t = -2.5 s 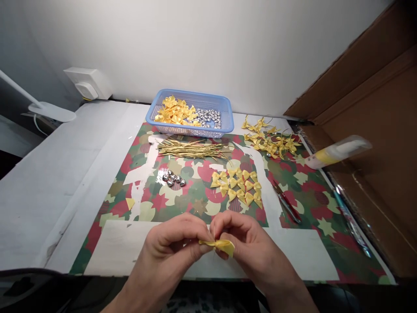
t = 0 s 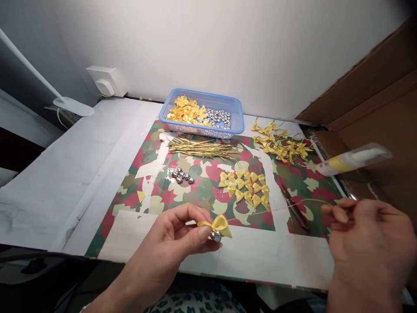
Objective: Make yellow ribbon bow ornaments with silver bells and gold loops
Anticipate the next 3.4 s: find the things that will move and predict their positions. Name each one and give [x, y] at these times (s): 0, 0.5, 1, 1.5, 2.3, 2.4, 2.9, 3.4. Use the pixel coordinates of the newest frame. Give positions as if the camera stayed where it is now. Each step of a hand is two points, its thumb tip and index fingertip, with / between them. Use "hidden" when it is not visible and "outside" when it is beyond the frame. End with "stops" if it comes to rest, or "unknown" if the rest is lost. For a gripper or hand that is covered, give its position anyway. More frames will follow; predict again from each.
yellow ribbon bow with silver bell: [216, 227] [217, 222] [219, 223] [217, 222] [214, 232] [220, 237] [216, 237] [229, 265]
left hand: [217, 222]/[210, 232] [217, 221]/[216, 229] [217, 221]/[218, 228] [217, 218]/[214, 227] [216, 230]/[208, 240] [220, 232]/[215, 241] [224, 246]/[223, 224] [233, 267]/[231, 209]
right hand: [346, 199]/[356, 206] [226, 237]/[223, 224] [226, 228]/[222, 253] [237, 235]/[231, 226] unknown

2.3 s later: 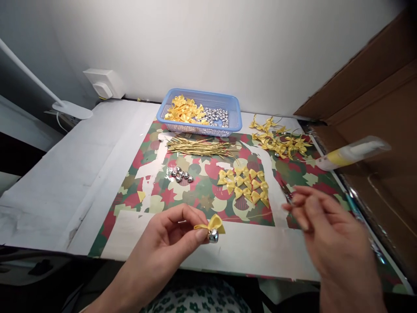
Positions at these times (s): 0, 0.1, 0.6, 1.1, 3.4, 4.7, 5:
yellow ribbon bow with silver bell: [212, 228] [218, 232] [213, 233] [226, 258] [221, 215] [212, 213] [212, 213]
left hand: [213, 226]/[206, 236] [218, 228]/[213, 237] [222, 240]/[220, 219] [229, 260]/[228, 205] [212, 212]/[221, 214] [198, 139]/[200, 140] [208, 139]/[205, 133]

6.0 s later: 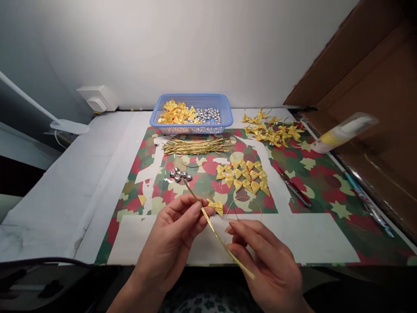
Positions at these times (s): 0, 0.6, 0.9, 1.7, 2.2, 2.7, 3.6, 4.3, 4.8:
gold cord loop: [214, 229] [216, 249] [221, 244] [224, 238] [223, 248] [227, 250] [227, 254] [226, 256] [225, 253]
sewing needle with thread: [231, 222] [229, 232] [238, 231] [227, 217] [223, 231] [227, 237] [228, 242] stops
left hand: [204, 203]/[203, 201] [210, 222]/[211, 218] [210, 227]/[219, 210] [206, 239]/[230, 215] [211, 234]/[220, 243] [218, 244]/[220, 239] [215, 242]/[225, 239] [212, 241]/[222, 249] [211, 243]/[221, 246]
right hand: [234, 241]/[227, 225] [235, 248]/[225, 260] [236, 244]/[220, 240] [237, 230]/[221, 216] [237, 234]/[225, 241] [240, 237]/[232, 247] [240, 245]/[228, 250] [238, 247]/[226, 246] [241, 245]/[226, 248]

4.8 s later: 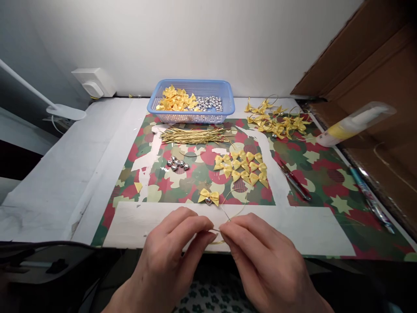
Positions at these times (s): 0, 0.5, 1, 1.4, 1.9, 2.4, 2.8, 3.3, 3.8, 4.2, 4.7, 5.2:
yellow ribbon bow with silver bell: [209, 197] [209, 197] [209, 197] [209, 197] [209, 197] [210, 196] [208, 198] [215, 198] [217, 208] stops
gold cord loop: [216, 240] [218, 237] [215, 232] [216, 224] [213, 215] [212, 208] [208, 210] [214, 215] [218, 223] [218, 221] [217, 221] [215, 222]
sewing needle with thread: [218, 230] [219, 228] [218, 223] [216, 218] [215, 205] [219, 200] [220, 203] [221, 207] hidden hidden hidden hidden
left hand: [204, 230]/[213, 233] [205, 227]/[219, 232] [204, 222]/[217, 226] [206, 215]/[215, 224] [205, 206]/[214, 213] [200, 189]/[209, 187] [205, 196]/[209, 198] [210, 198]/[219, 197] [210, 206]/[218, 209] [212, 205]/[222, 207] [213, 210]/[221, 213] [212, 210]/[219, 211]
right hand: [234, 234]/[218, 235] [237, 229]/[221, 234] [231, 224]/[219, 227] [231, 216]/[217, 221] [227, 205]/[216, 210] [231, 199]/[221, 202] [220, 197]/[212, 205] [232, 206]/[223, 213] [231, 211]/[221, 211] [233, 215]/[223, 211] [231, 214]/[223, 210] [229, 212]/[222, 209]

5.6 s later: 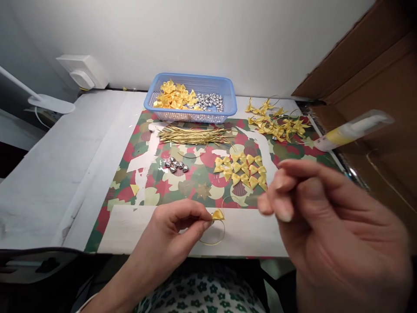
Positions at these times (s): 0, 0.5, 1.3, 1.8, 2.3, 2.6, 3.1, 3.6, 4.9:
yellow ribbon bow with silver bell: [216, 216] [206, 219] [214, 212] [215, 212] [214, 215] [214, 215] [214, 215] [214, 215] [217, 225]
gold cord loop: [212, 235] [203, 234] [207, 236] [211, 231] [211, 232] [210, 232] [212, 233] [211, 232] hidden
sewing needle with thread: [280, 172] [251, 197] [220, 224] [221, 225] [220, 226] [220, 226] [222, 225] [221, 225] hidden
left hand: [208, 219]/[213, 225] [197, 218]/[203, 228] [209, 213]/[211, 214] [210, 214]/[211, 214] [210, 212]/[209, 216] [210, 213]/[210, 218] [211, 212]/[211, 217] [211, 214]/[211, 218] [220, 222]/[219, 226]

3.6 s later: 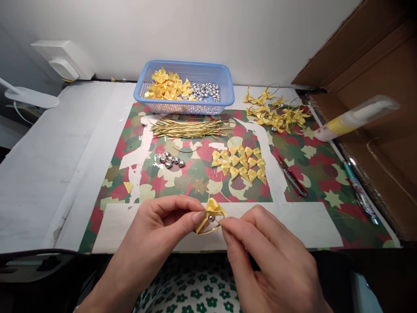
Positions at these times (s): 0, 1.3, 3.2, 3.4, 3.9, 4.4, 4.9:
yellow ribbon bow with silver bell: [211, 211] [214, 222] [188, 195] [186, 210] [219, 264] outside [214, 242]
gold cord loop: [208, 230] hidden [185, 215] [187, 229] [209, 291] outside [205, 271]
sewing needle with thread: [218, 222] hidden hidden [184, 198] [170, 152] [242, 123] hidden
left hand: [207, 211]/[208, 215] [217, 219]/[216, 224] [180, 196]/[174, 180] [183, 206]/[177, 184] [217, 261]/[207, 209] outside/[207, 254] [208, 234]/[204, 210]
right hand: [231, 228]/[219, 231] [224, 224]/[216, 233] [205, 230]/[191, 239] [196, 198]/[189, 206] [162, 120]/[175, 134] [252, 92]/[246, 95] [237, 224]/[230, 223]

